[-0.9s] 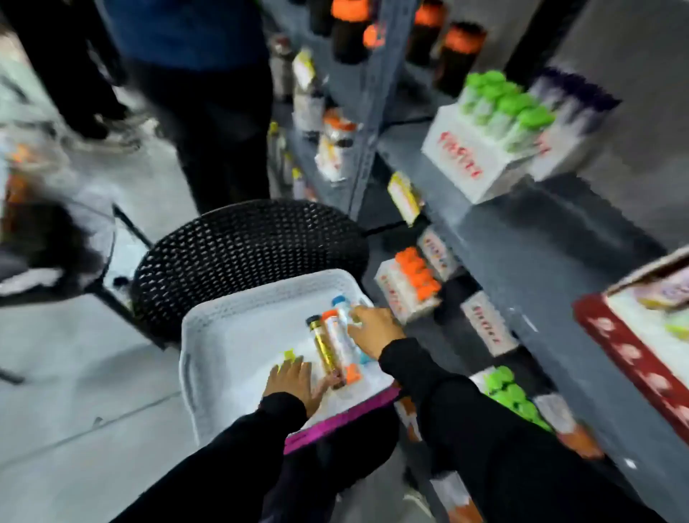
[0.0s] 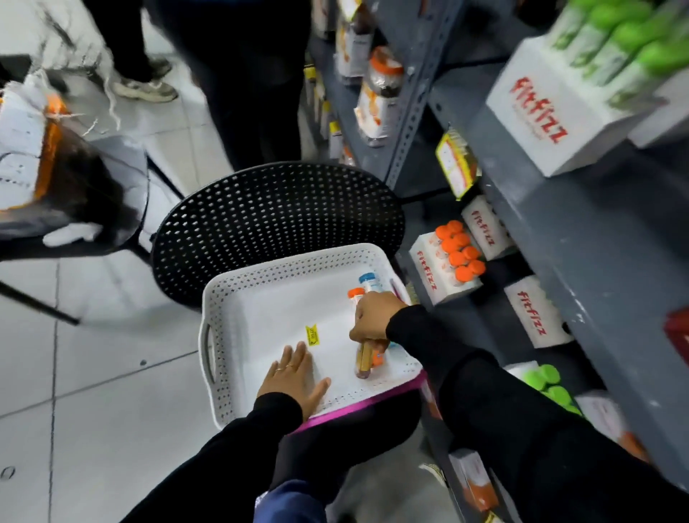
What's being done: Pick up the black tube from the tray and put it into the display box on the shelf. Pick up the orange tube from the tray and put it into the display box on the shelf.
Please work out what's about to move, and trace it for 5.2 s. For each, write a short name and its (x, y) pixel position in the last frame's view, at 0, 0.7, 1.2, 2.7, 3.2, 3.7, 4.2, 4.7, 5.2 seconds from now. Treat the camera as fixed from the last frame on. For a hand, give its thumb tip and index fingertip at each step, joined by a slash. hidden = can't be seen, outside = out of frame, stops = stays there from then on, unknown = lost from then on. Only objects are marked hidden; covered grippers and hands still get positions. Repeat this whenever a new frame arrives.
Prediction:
black-capped gold tube: (364, 354) outside outside hidden hidden hidden hidden hidden hidden
orange-capped white tube: (364, 321) (364, 321) (364, 321) (364, 321) (364, 321) (360, 327) (410, 339) outside outside
left hand: (326, 375)/(306, 346) (628, 389)/(606, 339) (682, 421)/(670, 353) outside/(651, 361) (381, 383)/(355, 360) (362, 389)/(336, 359) (369, 393)/(343, 364) (574, 427)/(563, 367) outside
right hand: (359, 331)/(365, 334) outside outside unknown

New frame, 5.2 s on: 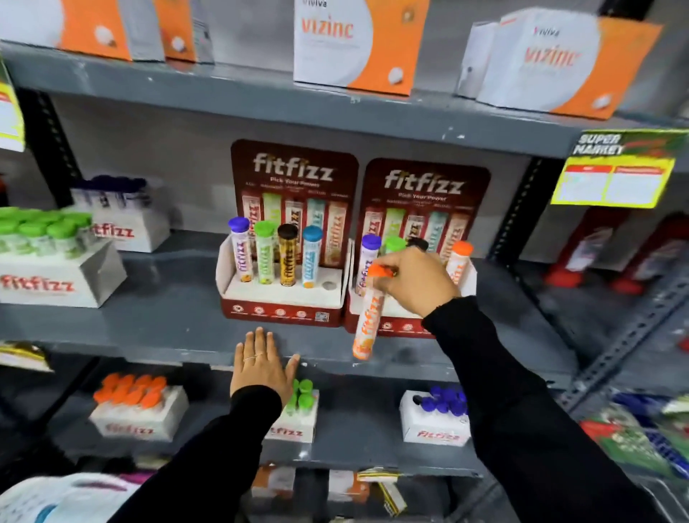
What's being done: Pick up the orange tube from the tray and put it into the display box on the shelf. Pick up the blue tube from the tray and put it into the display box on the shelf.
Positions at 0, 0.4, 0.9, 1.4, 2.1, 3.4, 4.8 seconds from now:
orange-capped white tube: (369, 313) (350, 263) (344, 258) (340, 264) stops
blue-capped tube: (70, 512) (70, 512) (70, 512) (70, 512) (70, 512) (144, 435) (442, 271)
left hand: (296, 351)/(267, 327) (302, 347)/(273, 324) (298, 348)/(273, 323) (297, 349)/(274, 324) outside outside (322, 356)/(300, 331)
right hand: (373, 277)/(369, 273) (357, 244)/(360, 231) (350, 243)/(354, 227) (354, 240)/(343, 228) (139, 445)/(138, 455) (135, 429)/(137, 420) (456, 257)/(464, 245)

